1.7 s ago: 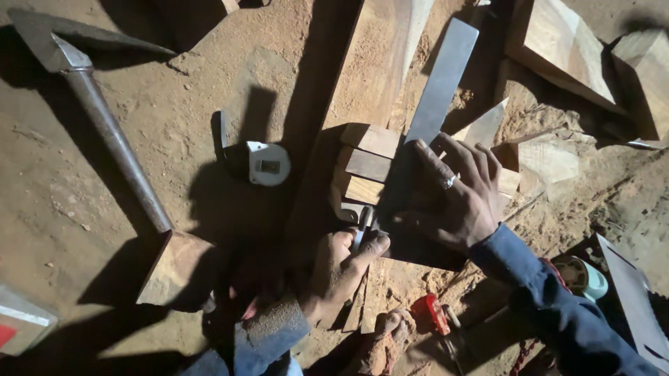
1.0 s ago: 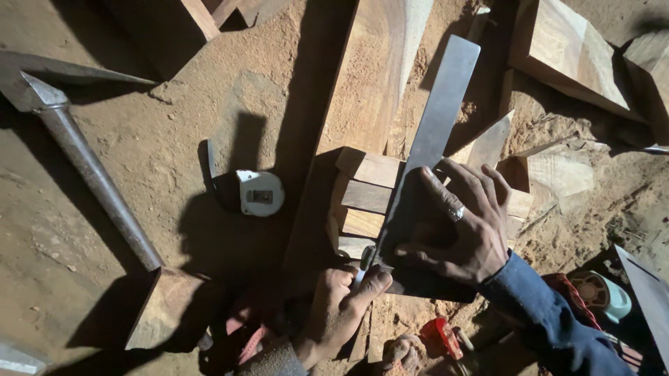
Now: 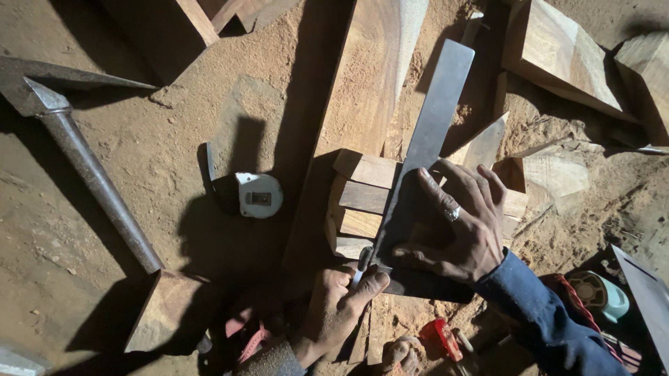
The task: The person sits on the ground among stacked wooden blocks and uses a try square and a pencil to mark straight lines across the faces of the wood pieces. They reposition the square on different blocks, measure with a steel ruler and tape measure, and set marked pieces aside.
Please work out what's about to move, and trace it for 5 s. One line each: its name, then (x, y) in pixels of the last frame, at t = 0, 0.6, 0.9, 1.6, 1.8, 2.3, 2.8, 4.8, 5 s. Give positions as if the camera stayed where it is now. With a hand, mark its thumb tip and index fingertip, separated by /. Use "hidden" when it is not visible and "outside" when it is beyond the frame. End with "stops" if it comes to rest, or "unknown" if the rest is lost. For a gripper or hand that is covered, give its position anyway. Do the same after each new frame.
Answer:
metal try square: (413, 175) (413, 177) (414, 177) (407, 190) (408, 187) (410, 189) (410, 184) hidden (378, 191)
blue-grey pen: (361, 267) (361, 268) (361, 269) (264, 267) (302, 288) (329, 280) (407, 266) hidden hidden
left hand: (383, 281)/(376, 303) (383, 282)/(372, 303) (382, 284)/(353, 313) (300, 270)/(321, 273) (327, 282)/(336, 298) (360, 265)/(357, 235) (423, 264)/(427, 240) unknown
right hand: (398, 259)/(421, 174) (400, 259)/(422, 174) (395, 263)/(422, 173) (401, 271)/(423, 189) (403, 268)/(422, 185) (398, 275)/(422, 188) (400, 269)/(422, 187) (339, 207)/(330, 130) (427, 233)/(439, 171)

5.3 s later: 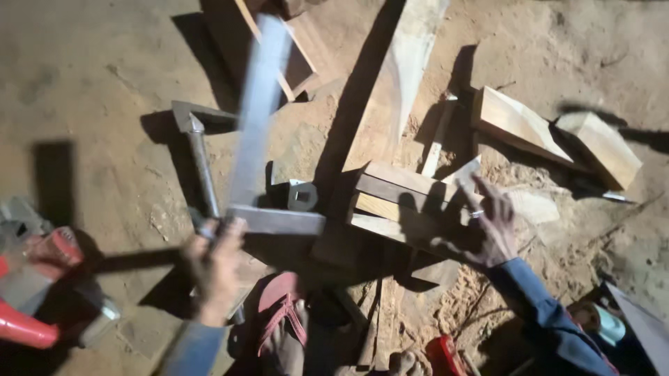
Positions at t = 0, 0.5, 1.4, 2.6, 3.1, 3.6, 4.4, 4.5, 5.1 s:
metal try square: (251, 157) (210, 134) hidden (212, 155) (212, 155) (210, 151) (449, 246) (448, 246) (441, 222)
blue-grey pen: (203, 230) hidden hidden (329, 293) (379, 307) (397, 318) (423, 319) (427, 318) (430, 292)
light brown rectangular wood block: (416, 183) (416, 183) (412, 204) (420, 228) (416, 225) stops
stack of wood blocks: (406, 213) (406, 213) (400, 227) (411, 263) hidden hidden hidden hidden hidden
left hand: (239, 221)/(235, 235) (203, 150)/(194, 152) (379, 247)/(373, 250) (344, 285)/(337, 290) (385, 317)/(389, 316) (266, 189)/(275, 174) (386, 316)/(383, 277) (379, 302)/(381, 279) (390, 282)/(416, 258)
right hand: (445, 241)/(467, 182) (393, 196)/(385, 148) (418, 215)/(396, 188) (391, 280)/(387, 254) (369, 316)/(368, 307) (396, 304)/(386, 304) (416, 306)/(397, 301) (415, 303)/(403, 302) (415, 277)/(409, 282)

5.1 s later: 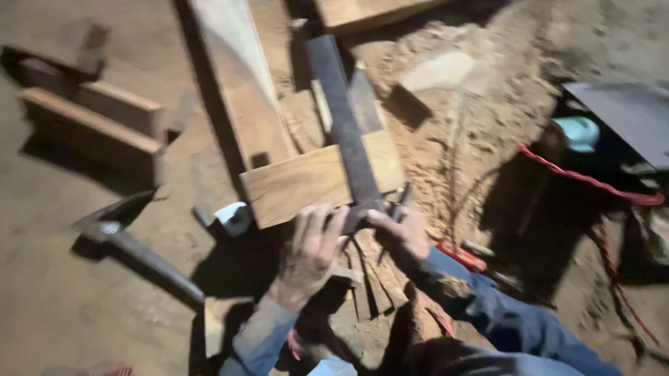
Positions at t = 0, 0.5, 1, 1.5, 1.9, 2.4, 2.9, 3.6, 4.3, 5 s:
metal try square: (352, 151) (350, 148) (349, 147) (348, 146) (349, 144) (350, 143) (345, 136) (347, 139) (346, 138) (339, 158)
blue-grey pen: (394, 217) (395, 215) (414, 228) (418, 222) (441, 209) (473, 134) (390, 150) (410, 149) (387, 149) (401, 223)
left hand: (341, 241)/(343, 208) (337, 231)/(335, 203) (334, 235)/(335, 202) (335, 233)/(336, 200) (334, 235)/(338, 200) (335, 233)/(338, 201) (328, 223)/(333, 199) (327, 225)/(333, 202) (324, 225)/(334, 203) (343, 252)/(326, 222)
right hand: (371, 215)/(371, 222) (373, 210)/(368, 215) (408, 207)/(395, 207) (416, 202)/(404, 201) (451, 190)/(430, 193) (465, 140)/(438, 143) (380, 156)/(376, 142) (388, 147)/(379, 138) (383, 153)/(373, 145) (390, 253)/(393, 215)

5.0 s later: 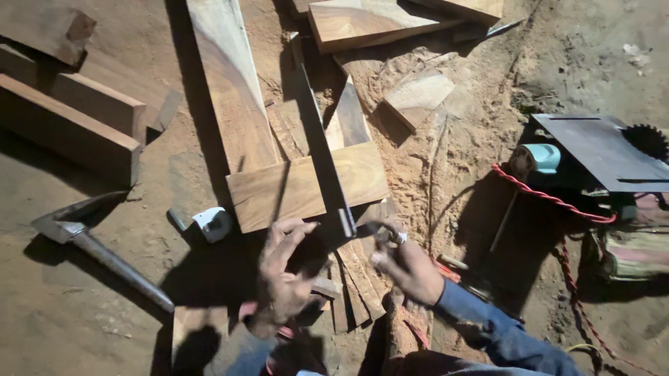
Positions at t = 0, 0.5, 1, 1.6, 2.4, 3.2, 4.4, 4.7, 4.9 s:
metal try square: (327, 167) (415, 176) (385, 171) (298, 147) (272, 147) (265, 149) (274, 150) (274, 148) (268, 149)
blue-grey pen: (385, 234) (335, 237) (266, 242) (177, 257) (169, 256) (171, 253) (235, 201) (236, 249) (231, 191)
left hand: (329, 258)/(314, 227) (372, 265)/(369, 252) (269, 230)/(288, 231) (151, 246)/(177, 239) (141, 246)/(169, 239) (145, 243)/(171, 237) (240, 193)/(232, 190) (251, 243)/(231, 237) (246, 185)/(231, 173)
right hand: (373, 263)/(377, 226) (373, 274)/(372, 249) (355, 285)/(355, 252) (342, 216)/(343, 200) (326, 213)/(311, 197) (316, 214)/(305, 199) (332, 219)/(322, 204) (338, 222)/(326, 205) (325, 226)/(312, 202)

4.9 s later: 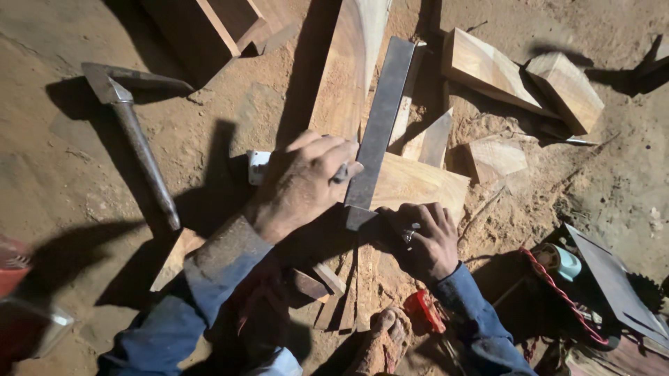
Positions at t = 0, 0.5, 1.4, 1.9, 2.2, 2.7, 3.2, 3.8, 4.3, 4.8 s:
metal try square: (374, 146) (375, 148) (486, 201) (508, 202) (534, 230) (527, 228) (503, 196) (420, 166) (416, 166) (415, 162)
blue-grey pen: (343, 170) (321, 214) (280, 106) (293, 119) (302, 126) (316, 140) (298, 131) (358, 156) (357, 156) (331, 174)
light brown rectangular wood block: (392, 182) (392, 182) (337, 129) (362, 158) (392, 182) (393, 172) (387, 182) (435, 203) stops
left hand: (361, 172)/(352, 154) (330, 218)/(334, 199) (315, 182)/(296, 118) (360, 223)/(357, 170) (365, 197)/(373, 171) (330, 188)/(320, 165) (326, 158)/(314, 139) (376, 189)/(364, 169) (371, 195)/(363, 172) (332, 221)/(339, 158)
right hand: (386, 241)/(390, 215) (394, 241)/(390, 216) (449, 268)/(477, 253) (472, 265)/(495, 249) (495, 275)/(515, 262) (493, 271)/(515, 260) (458, 264)/(490, 250) (422, 255)/(428, 238) (419, 249)/(421, 233) (413, 244)/(417, 224)

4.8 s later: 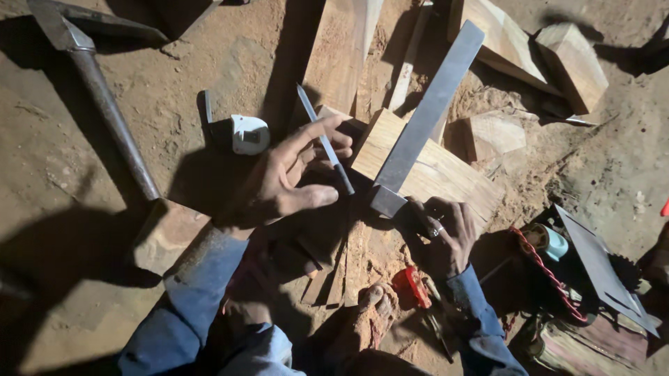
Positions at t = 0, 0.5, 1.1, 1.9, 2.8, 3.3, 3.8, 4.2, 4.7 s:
metal try square: (415, 133) (413, 134) (413, 133) (418, 128) (412, 136) (541, 215) (448, 238) (384, 262) (428, 171)
blue-grey pen: (325, 140) (276, 138) (288, 143) (393, 159) (342, 252) (458, 267) (446, 265) (424, 285) (455, 236)
left hand: (325, 193)/(335, 122) (295, 141)/(303, 121) (305, 148)/(311, 128) (403, 159)/(402, 141) (352, 255)/(353, 236) (445, 326)/(460, 275) (408, 341)/(422, 311) (358, 342)/(378, 306) (355, 246)/(387, 217)
right hand: (406, 220)/(413, 200) (404, 216)/(410, 200) (405, 213)/(409, 199) (400, 218)/(408, 203) (412, 230)/(417, 219) (508, 309)/(510, 269) (452, 324)/(432, 290) (413, 274)/(423, 266) (445, 232)/(444, 216)

